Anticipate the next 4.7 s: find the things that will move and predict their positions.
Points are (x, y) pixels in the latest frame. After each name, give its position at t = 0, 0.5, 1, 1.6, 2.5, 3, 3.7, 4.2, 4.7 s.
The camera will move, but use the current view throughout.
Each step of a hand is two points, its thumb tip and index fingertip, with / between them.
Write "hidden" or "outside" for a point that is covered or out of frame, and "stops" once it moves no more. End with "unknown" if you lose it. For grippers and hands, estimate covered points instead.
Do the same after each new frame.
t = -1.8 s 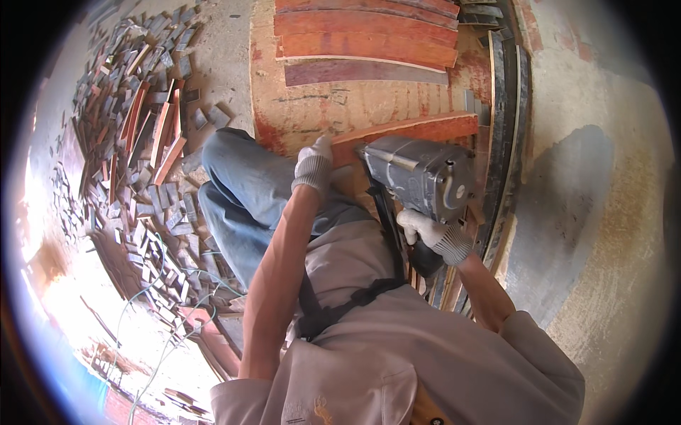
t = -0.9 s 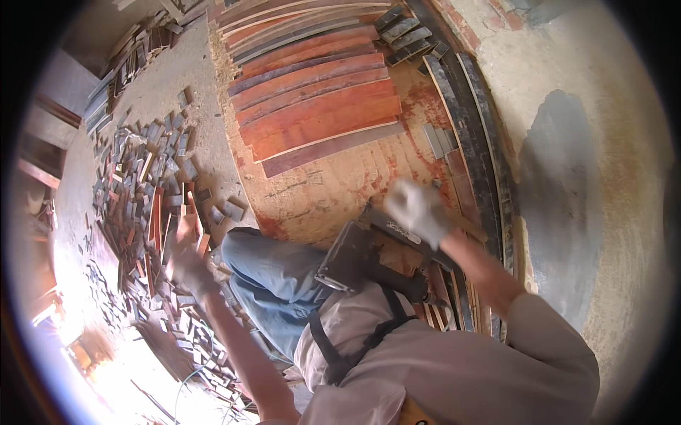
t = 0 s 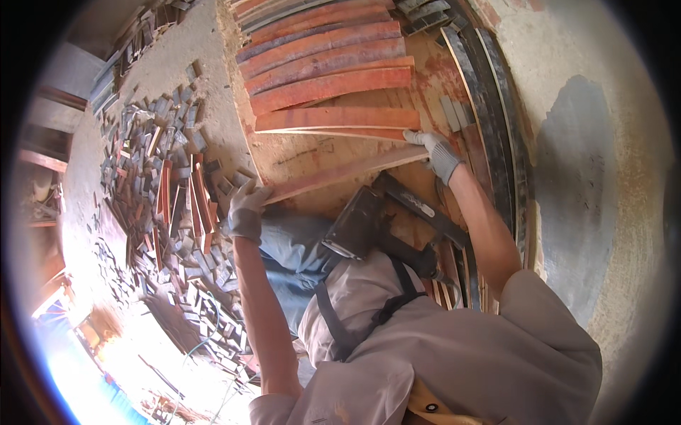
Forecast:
purple-brown wooden slat: (343, 173) (360, 176) (352, 162) (365, 164) (357, 156) (353, 155) (350, 159) stops
orange wooden slat: (336, 120) (342, 141) (358, 137) (358, 137) (362, 173) (355, 166) stops
orange slat with dark stains: hidden (334, 116) (334, 116) (356, 123) stops
left hand: (271, 193)/(261, 178) (280, 193)/(266, 170) (282, 147)/(265, 142) (300, 158)/(281, 151) (276, 174)/(269, 172) (270, 173)/(267, 176) (279, 188)/(266, 183) (277, 191)/(267, 185) (279, 192)/(267, 189)
right hand: (406, 128)/(410, 141) (424, 141)/(424, 155) (422, 146)/(420, 138) (427, 160)/(428, 150) (435, 154)/(436, 147) (429, 150)/(433, 141) (423, 147)/(425, 139) stops

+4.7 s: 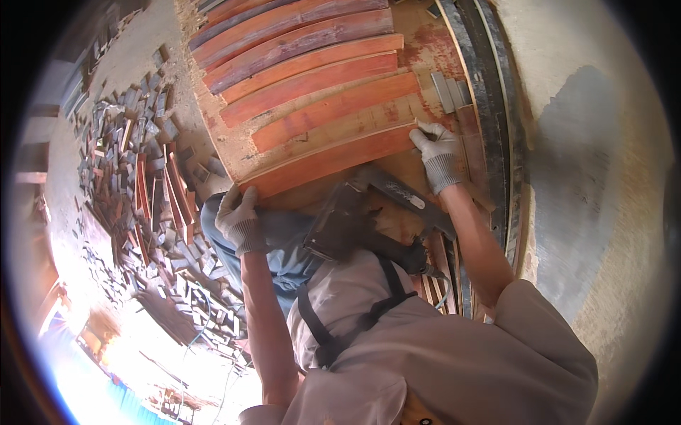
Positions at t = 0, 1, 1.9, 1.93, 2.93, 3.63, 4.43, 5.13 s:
grey pneumatic nail gun: (343, 223) (343, 223) (343, 223) (343, 223) (375, 222) (469, 146) (450, 153) (436, 167)
purple-brown wooden slat: (325, 148) (322, 150) (351, 144) (351, 143) (353, 141) (350, 143) (349, 142) (330, 152)
orange wooden slat: (327, 160) (324, 161) (345, 158) (345, 158) (351, 156) (348, 158) (344, 158) (330, 168)
left hand: (251, 188)/(239, 184) (252, 191)/(238, 186) (342, 159)/(332, 150) (342, 158)/(332, 150) (342, 152)/(337, 150) (343, 153)/(337, 152) (346, 152)/(338, 149) (254, 184)/(247, 198)
right hand: (411, 129)/(414, 124) (409, 129)/(412, 126) (406, 127)/(409, 125) (406, 127)/(410, 126) (392, 252)/(413, 200) (464, 187)/(471, 204) (443, 198)/(436, 200) (426, 210)/(433, 228)

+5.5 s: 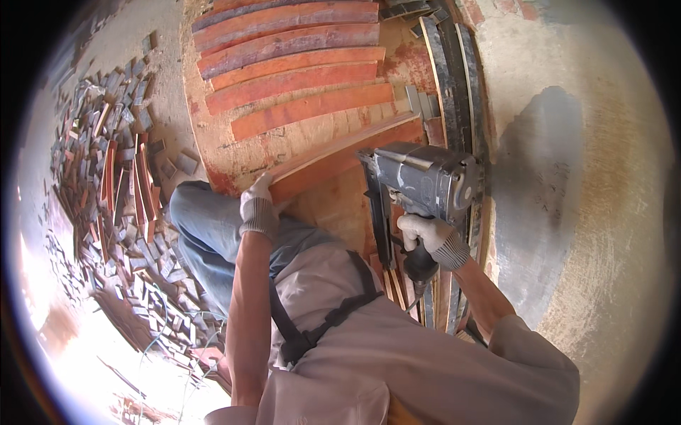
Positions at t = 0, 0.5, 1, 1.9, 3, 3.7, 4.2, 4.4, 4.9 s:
grey pneumatic nail gun: (420, 183) (393, 189) (386, 191) (373, 206) (312, 225) stops
orange wooden slat: (340, 160) (345, 160) (350, 151) (345, 150) (144, 187) stops
orange slat with dark stains: (313, 107) (313, 107) (313, 107) (313, 107) (315, 123) (331, 147) (327, 171) (313, 164) (291, 154)
red and dark brown slat: (292, 83) (292, 83) (292, 83) (292, 83) (295, 92) (281, 117) (278, 125) (277, 122) (282, 114)
left hand: (274, 179)/(267, 175) (299, 194)/(290, 179) (304, 197)/(290, 182) (267, 180)/(263, 169) (221, 126)/(208, 109) (215, 165)/(209, 152) (213, 166)/(197, 148) (210, 164)/(197, 150) (204, 152)/(205, 150)
right hand: (406, 221)/(410, 238) (377, 227)/(386, 241) (374, 230)/(382, 245) (361, 248)/(365, 226) (397, 133)/(400, 121) (430, 116)/(423, 116) (419, 128)/(411, 128) (404, 128)/(396, 129) (367, 119)/(365, 122)

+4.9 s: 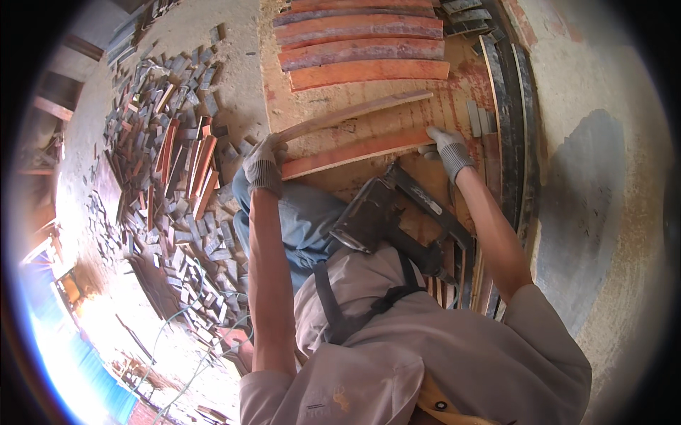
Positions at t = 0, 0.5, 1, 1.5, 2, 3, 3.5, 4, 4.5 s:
red and dark brown slat: (353, 113) (354, 110) (348, 110) (368, 157) (363, 154) stops
left hand: (274, 137)/(275, 136) (272, 131)/(276, 132) (275, 130)/(271, 124) (281, 167)/(273, 161) (289, 168)/(279, 165) (284, 161)/(275, 158) (280, 161)/(270, 158) (277, 161)/(270, 161) (292, 155)/(280, 145)
right hand: (429, 128)/(427, 131) (430, 123)/(427, 133) (425, 88)/(435, 96) (449, 132)/(449, 130) (436, 131)/(437, 123) (439, 139)/(442, 134) (436, 143)/(442, 135) (434, 143)/(437, 137) (433, 138)/(436, 137)

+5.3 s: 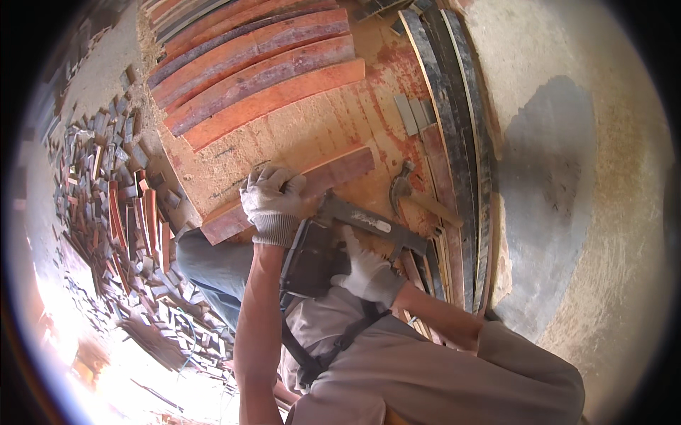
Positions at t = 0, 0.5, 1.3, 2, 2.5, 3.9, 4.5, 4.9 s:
grey pneumatic nail gun: (317, 258) (438, 196) (418, 177) (401, 181) (406, 196) (375, 216) (362, 228) (367, 222)
orange slat with dark stains: (306, 171) (309, 168) (312, 167) (311, 162) (295, 163) (341, 139) stops
red and dark brown slat: (303, 186) (307, 184) (311, 182) (312, 178) (303, 185) (347, 153) stops
left hand: (302, 183)/(296, 179) (300, 178)/(295, 177) (300, 177)/(295, 176) (300, 177)/(291, 173) (220, 212)/(226, 225) (285, 204)/(285, 197) (278, 201)/(282, 197) (286, 206)/(283, 201)
right hand: (336, 286)/(350, 235) (421, 237)/(424, 245) (406, 226)/(399, 219) (390, 218)/(388, 229) (395, 225)/(402, 242) (369, 249)/(377, 260) (360, 260)/(366, 261) (365, 265)/(364, 255)

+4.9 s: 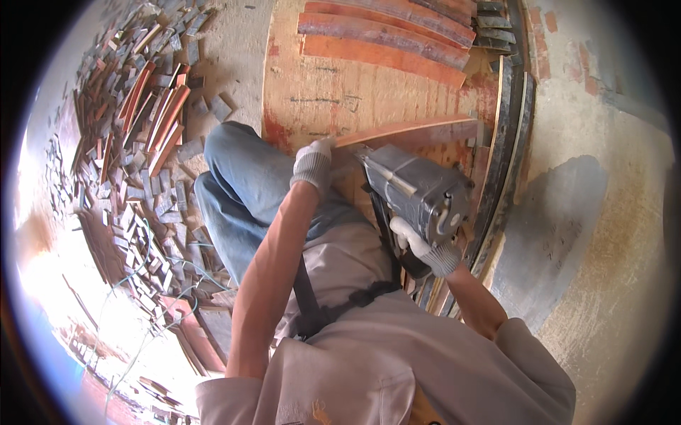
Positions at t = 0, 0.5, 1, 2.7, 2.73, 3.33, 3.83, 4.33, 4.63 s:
grey pneumatic nail gun: (415, 193) (358, 205) stops
orange slat with dark stains: (402, 125) (175, 110) (165, 114) stops
red and dark brown slat: (402, 138) (181, 121) (173, 117) stops
bright orange wooden slat: (385, 54) (385, 54) (385, 54) (365, 121) stops
mottled red-purple wooden slat: (384, 33) (384, 33) (384, 40) (362, 135) stops
left hand: (340, 150)/(335, 146) (120, 146)/(118, 147) (298, 40)/(281, 23) (260, 123)/(259, 125) (260, 123)/(260, 127) (274, 132)/(263, 126) stops
right hand: (392, 235)/(392, 226) (389, 203)/(394, 178) (443, 77)/(459, 66) (440, 126)/(438, 125) (440, 126)/(437, 125) (436, 135)/(439, 131) stops

